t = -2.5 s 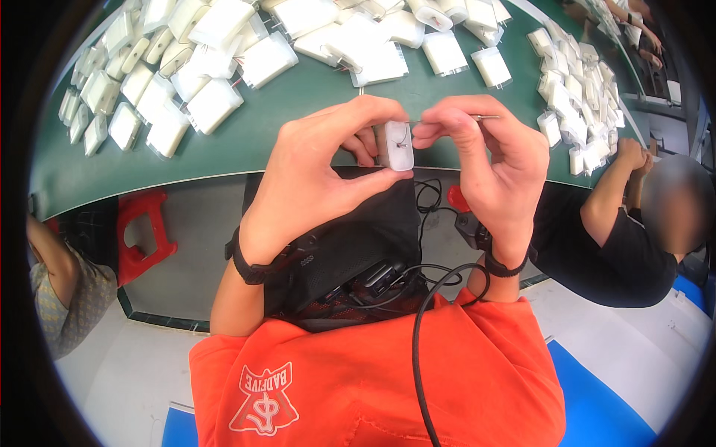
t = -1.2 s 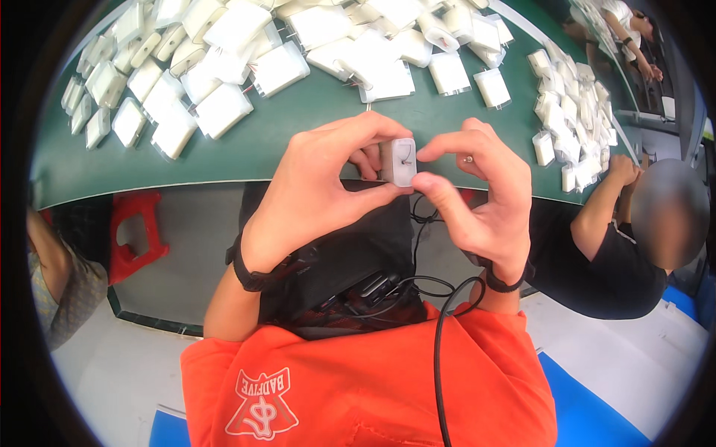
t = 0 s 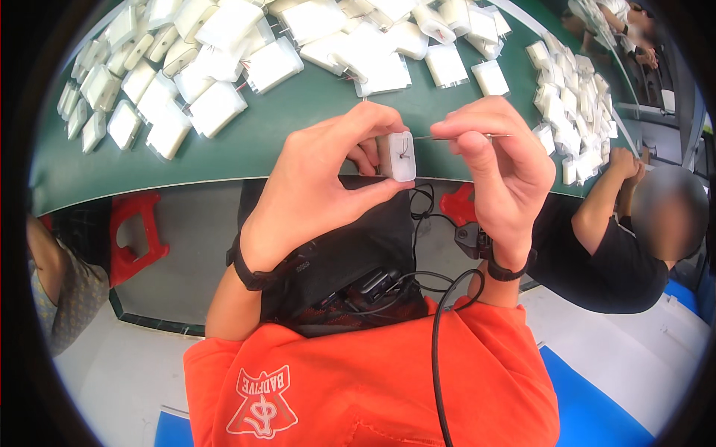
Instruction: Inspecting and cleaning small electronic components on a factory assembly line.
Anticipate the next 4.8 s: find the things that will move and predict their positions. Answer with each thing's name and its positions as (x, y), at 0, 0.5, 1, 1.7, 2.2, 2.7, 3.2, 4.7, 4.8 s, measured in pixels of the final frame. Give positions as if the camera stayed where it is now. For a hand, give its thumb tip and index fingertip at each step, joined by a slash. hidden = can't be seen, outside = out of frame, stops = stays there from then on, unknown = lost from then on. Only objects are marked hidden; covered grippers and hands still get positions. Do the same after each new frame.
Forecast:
thin metal tweezers: (456, 137) (450, 132) (451, 134) (452, 135) (434, 116) (464, 135) (458, 127) (432, 132) (433, 132)
left hand: (397, 182)/(400, 124) (395, 184)/(400, 125) (399, 185)/(401, 126) (397, 185)/(403, 126) (395, 179)/(394, 131) (394, 175)/(407, 127) (394, 176)/(408, 115) stops
right hand: (450, 133)/(438, 124) (439, 128)/(434, 121) (436, 130)/(437, 122) (426, 132)/(428, 126) (423, 106)/(418, 110) (455, 123)/(451, 124) (446, 117)/(438, 116) (421, 132)/(430, 130) (422, 132)/(430, 131)

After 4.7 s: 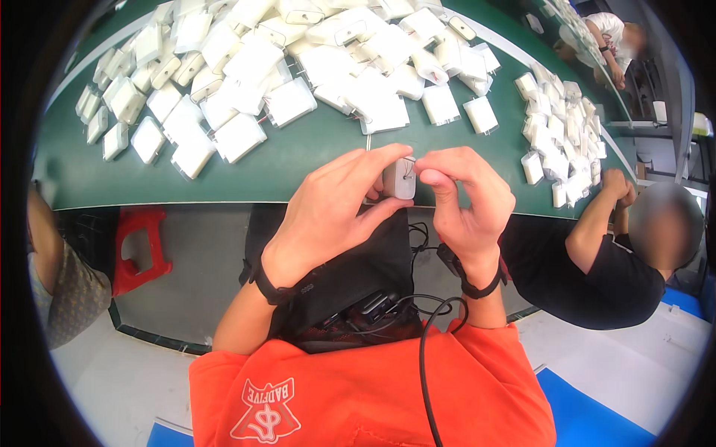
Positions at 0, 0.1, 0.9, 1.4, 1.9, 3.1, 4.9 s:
white charger with wires: (401, 179) (401, 179) (398, 177) (393, 174) (463, 34) (353, 158) (375, 162)
thin metal tweezers: (427, 165) (428, 165) (409, 130) hidden hidden hidden hidden
left hand: (396, 204)/(408, 148) (394, 203)/(405, 150) (396, 200)/(395, 153) (389, 195)/(397, 150) (389, 189)/(377, 115) (384, 180)/(369, 116) (381, 174)/(387, 145)
right hand: (418, 165)/(425, 164) (419, 166)/(425, 165) (406, 115)/(404, 129) (438, 151)/(428, 139) (478, 44)/(471, 54) (378, 184)/(387, 152) (386, 188)/(400, 155)

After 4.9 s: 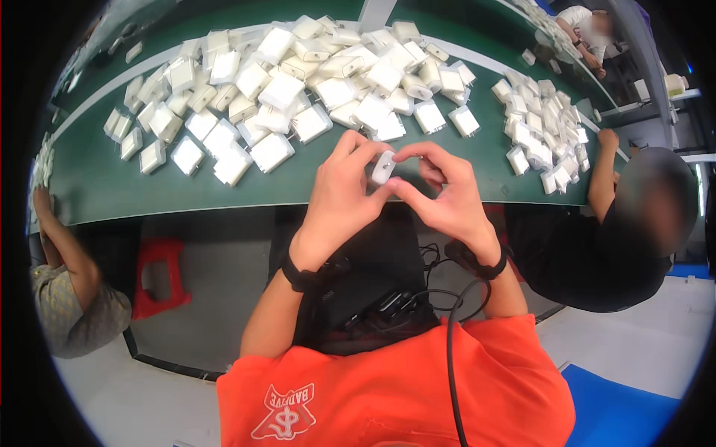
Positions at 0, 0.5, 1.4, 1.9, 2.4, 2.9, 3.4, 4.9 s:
white charger with wires: (383, 168) (391, 171) (392, 175) (399, 179) (399, 180) (396, 176) (399, 184) (399, 186)
thin metal tweezers: hidden hidden hidden (435, 148) (425, 156) (432, 153) (460, 147) (428, 160)
left hand: (388, 178)/(390, 153) (389, 191)/(394, 152) (391, 194)/(397, 157) (401, 203)/(397, 163) (398, 201)/(396, 163) (397, 196)/(403, 153) (397, 204)/(407, 164) (397, 203)/(403, 161)
right hand: (394, 186)/(401, 158) (406, 181)/(412, 165) (405, 169)/(409, 161) (414, 159)/(409, 157) (404, 168)/(403, 167) (408, 164)/(410, 155) (445, 141)/(433, 143) (413, 162)/(415, 160)

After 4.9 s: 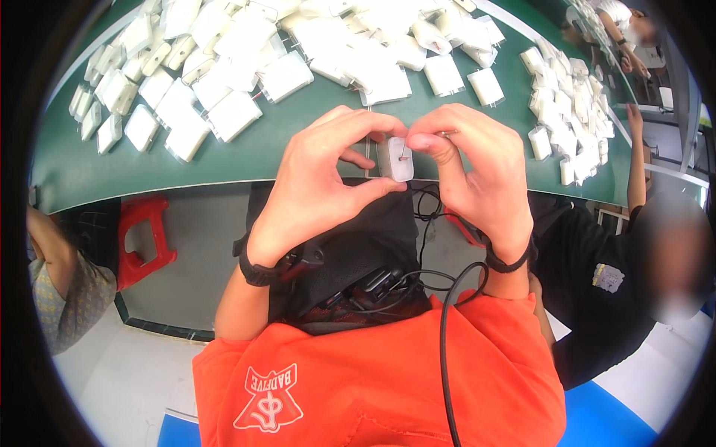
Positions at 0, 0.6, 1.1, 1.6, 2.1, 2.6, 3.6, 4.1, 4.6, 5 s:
white charger with wires: (396, 160) (397, 158) (399, 160) (401, 159) (401, 160) (396, 159) (387, 156) (378, 151) (373, 159) (379, 155)
thin metal tweezers: (439, 135) (465, 142) (448, 139) (459, 134) (478, 135) (448, 137) (431, 157) (422, 169) (404, 171) (412, 164)
right hand: (417, 134)/(421, 134) (438, 145)/(431, 142) (415, 144)/(414, 131) (420, 143)/(428, 125) (460, 129)/(442, 127) (440, 132)/(427, 130) (409, 104)/(398, 112) (416, 175)/(416, 164) (404, 176)/(410, 167) (406, 169)/(411, 159)

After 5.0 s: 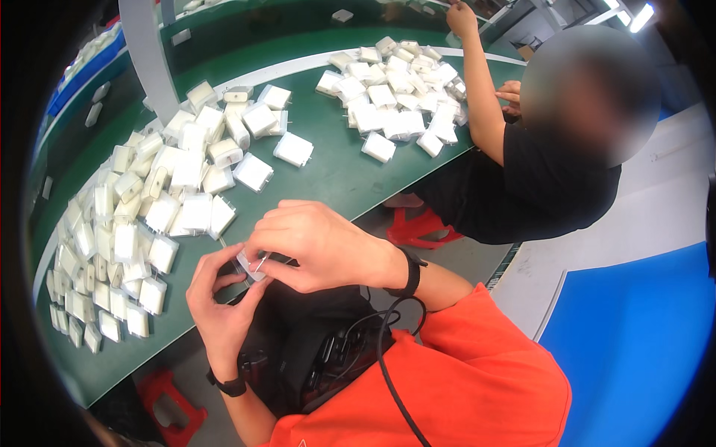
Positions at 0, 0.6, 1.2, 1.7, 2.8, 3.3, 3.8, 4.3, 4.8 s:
thin metal tweezers: (264, 260) (242, 251) (253, 229) (264, 206) (268, 228) (242, 233) (266, 230) (273, 230) (267, 234)
right hand: (265, 265)/(259, 259) (248, 257)/(245, 250) (252, 247)/(250, 237) (254, 221)/(251, 223) (262, 225)/(260, 231) (236, 228)/(237, 229) (263, 221)/(263, 230) (268, 225)/(265, 233) (267, 230)/(264, 235)

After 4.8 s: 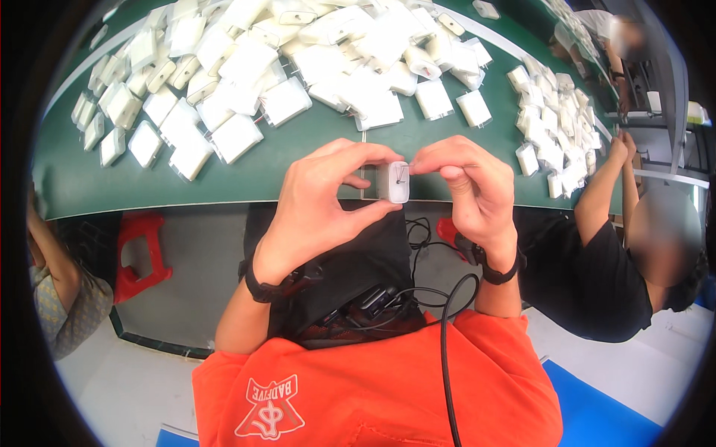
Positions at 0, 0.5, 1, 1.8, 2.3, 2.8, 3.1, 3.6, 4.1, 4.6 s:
thin metal tweezers: (431, 165) (426, 170) (433, 160) (437, 171) (425, 181) (407, 145) (438, 157) (440, 176) stops
right hand: (434, 162)/(426, 164) (427, 166)/(421, 164) (428, 153)/(428, 158) (430, 164)/(427, 165) (422, 173)/(419, 169) (410, 128)/(405, 143) (432, 149)/(422, 158) (432, 169)/(425, 173) stops

